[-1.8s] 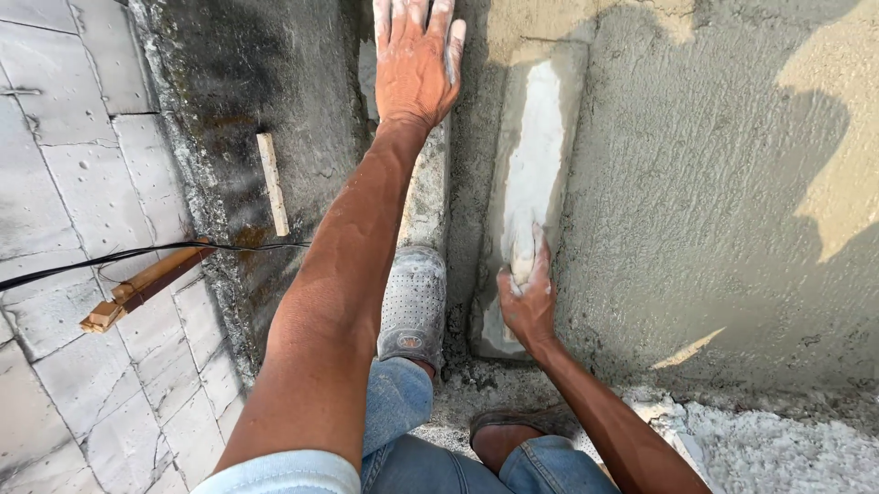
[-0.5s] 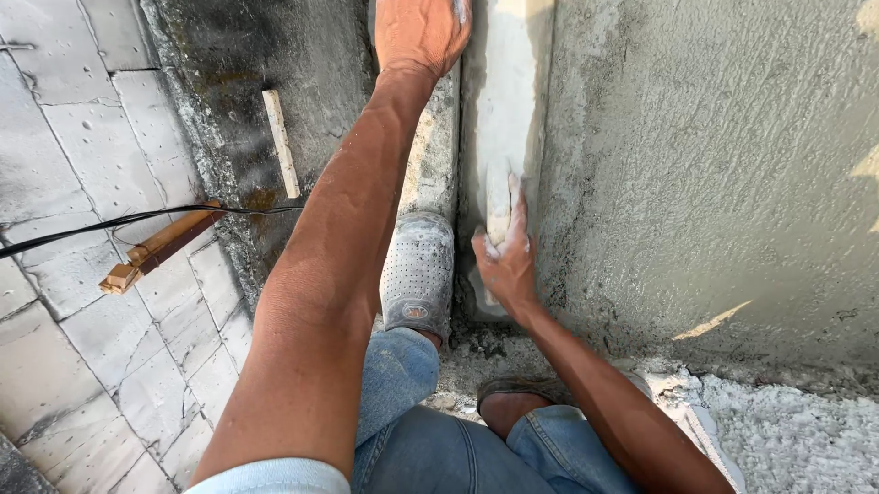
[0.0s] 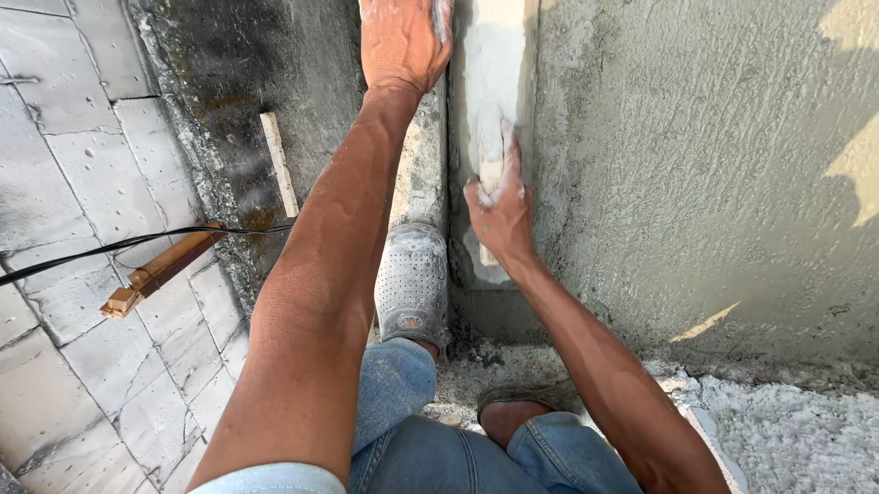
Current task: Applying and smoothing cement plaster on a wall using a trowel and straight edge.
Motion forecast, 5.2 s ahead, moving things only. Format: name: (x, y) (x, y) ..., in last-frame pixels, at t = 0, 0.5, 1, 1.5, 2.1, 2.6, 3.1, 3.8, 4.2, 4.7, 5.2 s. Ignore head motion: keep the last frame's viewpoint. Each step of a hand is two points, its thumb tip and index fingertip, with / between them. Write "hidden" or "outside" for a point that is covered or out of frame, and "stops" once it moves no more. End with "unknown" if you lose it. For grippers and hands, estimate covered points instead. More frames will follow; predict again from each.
long rectangular plastering float: (494, 117) (498, 113) (487, 195) (493, 131) (555, 130) (519, 118) (482, 82) (510, 109) (856, 30) outside outside
left hand: (450, 4)/(427, 1) (450, 29)/(435, 12) (445, 14)/outside (437, 20)/outside (434, 13)/outside (432, 16)/outside (428, 22)/outside (426, 18)/outside (442, 23)/outside (437, 21)/outside (458, 32)/outside
right hand: (475, 185)/(513, 125) (475, 169)/(520, 115) (469, 261)/(505, 216) (482, 211)/(523, 157) (524, 207)/(566, 154) (501, 204)/(542, 147) (461, 157)/(502, 96) (492, 187)/(524, 130) (695, 189)/(787, 125) unknown

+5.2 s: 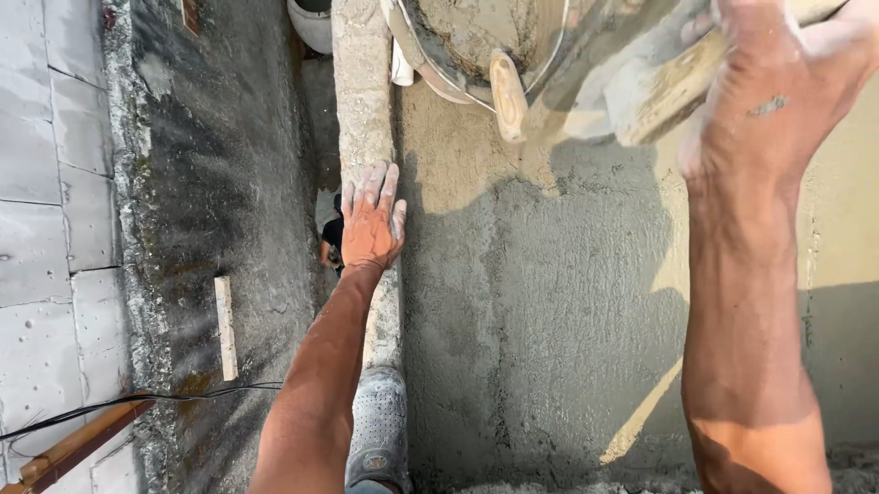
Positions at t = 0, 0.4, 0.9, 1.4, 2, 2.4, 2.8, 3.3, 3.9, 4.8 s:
long rectangular plastering float: (652, 82) (666, 157) (456, 252) (432, 289) (417, 289) (406, 279) (376, 259) (372, 258) (397, 290) (351, 242)
pointed steel trowel with wooden handle: (497, 55) (497, 55) (497, 55) (485, 20) outside outside (678, 246) (502, 328) (504, 303) (504, 243)
left hand: (398, 204)/(392, 166) (545, 292)/(553, 211) (399, 349)/(399, 268) (404, 362)/(399, 307) (398, 349)/(399, 292) (392, 339)/(381, 282) (355, 327)/(343, 259) (337, 338)/(328, 257) (295, 403)/(307, 309) (253, 394)/(242, 297)
right hand: (742, 37)/(805, 4) (562, 249)/(630, 210) (616, 152)/(603, 138) (488, 41)/(530, 55) outside outside (746, 254)/(722, 254) (514, 397)/(525, 364) (536, 327)/(527, 298) (545, 260)/(540, 239)

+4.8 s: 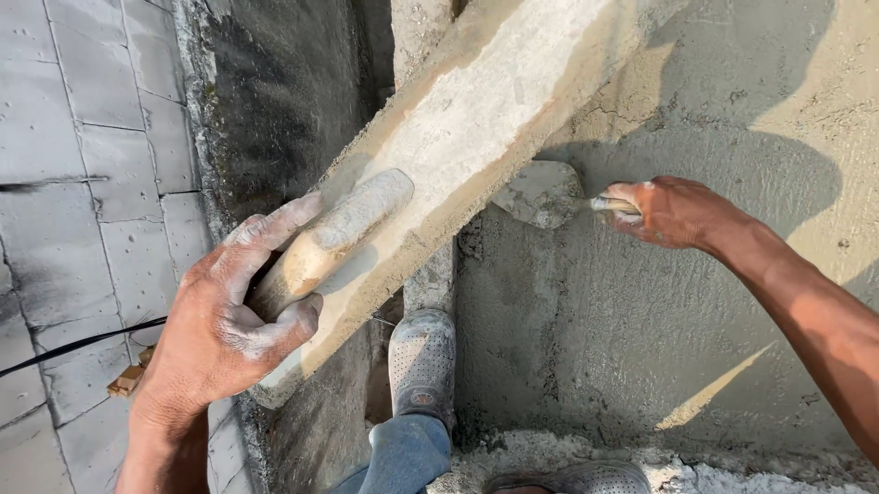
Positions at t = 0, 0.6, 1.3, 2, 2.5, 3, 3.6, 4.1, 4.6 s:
long rectangular plastering float: (426, 165) (440, 163) (392, 60) (409, 38) (402, 53) (379, 75) (403, 111) (412, 124) (388, 139)
pointed steel trowel with wooden handle: (570, 200) (505, 263) (709, 98) outside outside (665, 89) (533, 242) (529, 302) (536, 214)
left hand: (310, 311)/(309, 208) (335, 301)/(334, 201) (334, 243)/(303, 155) (361, 205)/(335, 126) (355, 206)/(330, 130) (345, 207)/(312, 122) (360, 238)/(334, 138) (364, 249)/(343, 147) (352, 250)/(327, 159)
right hand: (612, 225)/(608, 202) (511, 314)/(516, 285) (679, 201)/(677, 167) outside outside (718, 166)/(716, 129) (559, 259)/(570, 246) (568, 313)/(563, 311) (589, 208)/(574, 211)

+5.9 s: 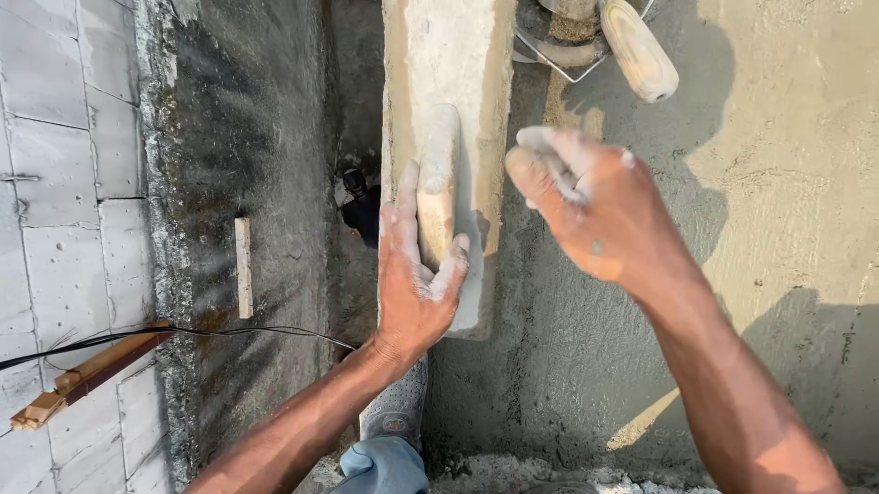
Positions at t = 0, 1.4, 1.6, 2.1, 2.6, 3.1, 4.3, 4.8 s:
long rectangular plastering float: (444, 130) (497, 210) (501, 269) (484, 256) (478, 192) (477, 252) (508, 286) (511, 278)
left hand: (463, 248)/(411, 171) (454, 172)/(460, 132) (453, 168)/(459, 130) (450, 168)/(456, 131) (447, 162)/(452, 126) (446, 168)/(451, 132) (454, 159)/(459, 128) (462, 156)/(456, 133)
right hand: (523, 164)/(536, 136) (477, 265)/(505, 223) (488, 324)/(510, 280) (472, 320)/(495, 275) (461, 256)/(490, 211) (460, 308)/(488, 264) (504, 346)/(523, 302) (500, 348)/(523, 307)

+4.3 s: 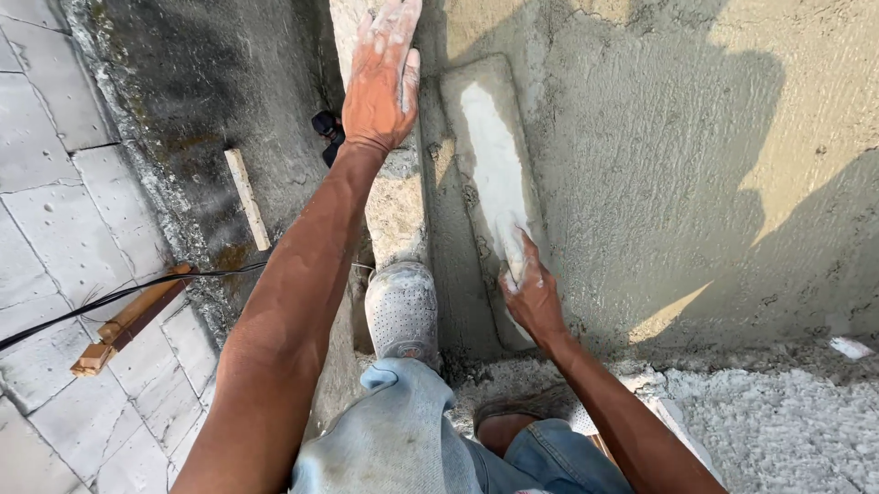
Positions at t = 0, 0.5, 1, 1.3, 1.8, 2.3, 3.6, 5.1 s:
long rectangular plastering float: (499, 203) (505, 193) (476, 165) (474, 147) (478, 124) (484, 98) (479, 117) (479, 117)
pointed steel trowel with wooden handle: hidden hidden hidden hidden hidden hidden (691, 87) (531, 334)
left hand: (412, 51)/(410, 4) (421, 44)/(410, 11) (417, 39)/outside (415, 40)/(405, 1) (419, 37)/outside (420, 36)/outside (426, 61)/(419, 13) (434, 238)/(433, 183)
right hand: (503, 268)/(521, 218) (500, 270)/(521, 223) (463, 245)/(492, 198) (461, 239)/(489, 188) (454, 202)/(490, 147) (468, 175)/(499, 121) (728, 173)/(753, 108) (584, 343)/(552, 321)

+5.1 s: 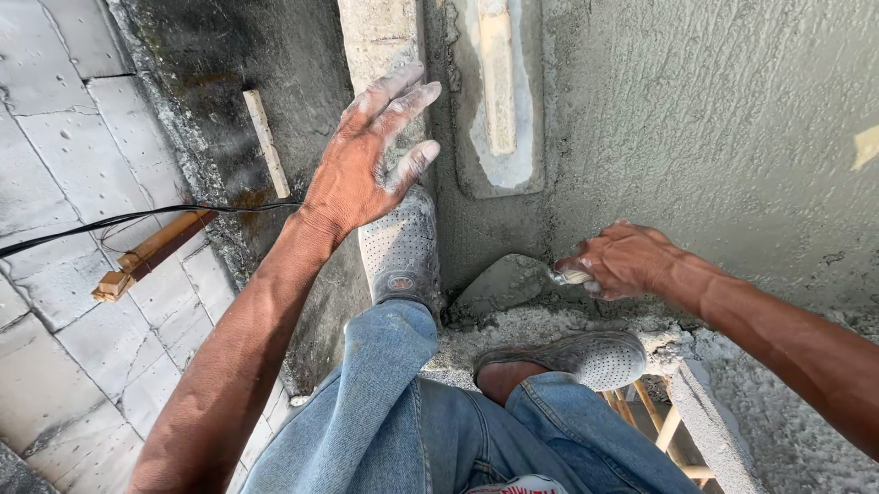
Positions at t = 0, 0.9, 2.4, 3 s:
long rectangular plastering float: (494, 62) (494, 62) outside outside
pointed steel trowel with wooden handle: (536, 280) (560, 217) (556, 112) (670, 30)
left hand: (434, 152)/(435, 90) (410, 117)/(392, 81) (422, 130)/(362, 41) outside
right hand: (592, 295)/(560, 273) (676, 262)/(631, 219) (591, 178)/(601, 130) (682, 131)/(700, 101)

